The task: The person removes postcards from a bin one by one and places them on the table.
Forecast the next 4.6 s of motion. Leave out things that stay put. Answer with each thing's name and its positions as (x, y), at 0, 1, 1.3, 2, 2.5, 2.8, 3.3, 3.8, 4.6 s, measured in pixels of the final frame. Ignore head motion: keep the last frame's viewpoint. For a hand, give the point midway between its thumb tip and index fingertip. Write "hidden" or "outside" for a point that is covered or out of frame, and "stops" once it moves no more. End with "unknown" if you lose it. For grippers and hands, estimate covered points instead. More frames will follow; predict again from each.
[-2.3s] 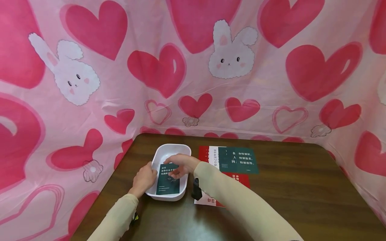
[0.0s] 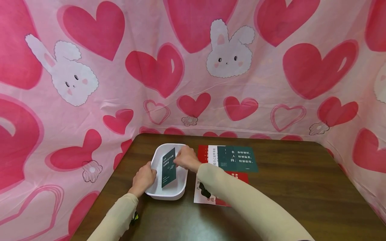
dark green postcard with white text: (169, 168) (177, 167) (180, 167) (186, 167) (193, 166) (199, 167) (205, 167) (212, 170) (228, 178)
right hand: (173, 163) (183, 163) (186, 162) (193, 162) (202, 162) (208, 162) (214, 164) (223, 168) (240, 176)

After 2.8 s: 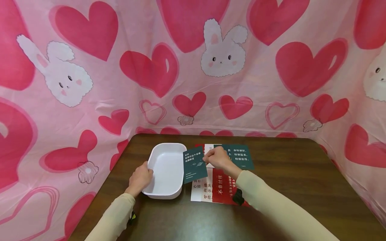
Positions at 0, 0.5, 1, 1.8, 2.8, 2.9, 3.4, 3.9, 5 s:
dark green postcard with white text: (195, 165) (201, 165) (208, 168) (225, 176) (240, 184) (241, 184) (244, 188) stops
right hand: (204, 161) (210, 162) (218, 166) (236, 174) (252, 182) (253, 182) (256, 186) (258, 190) (258, 190)

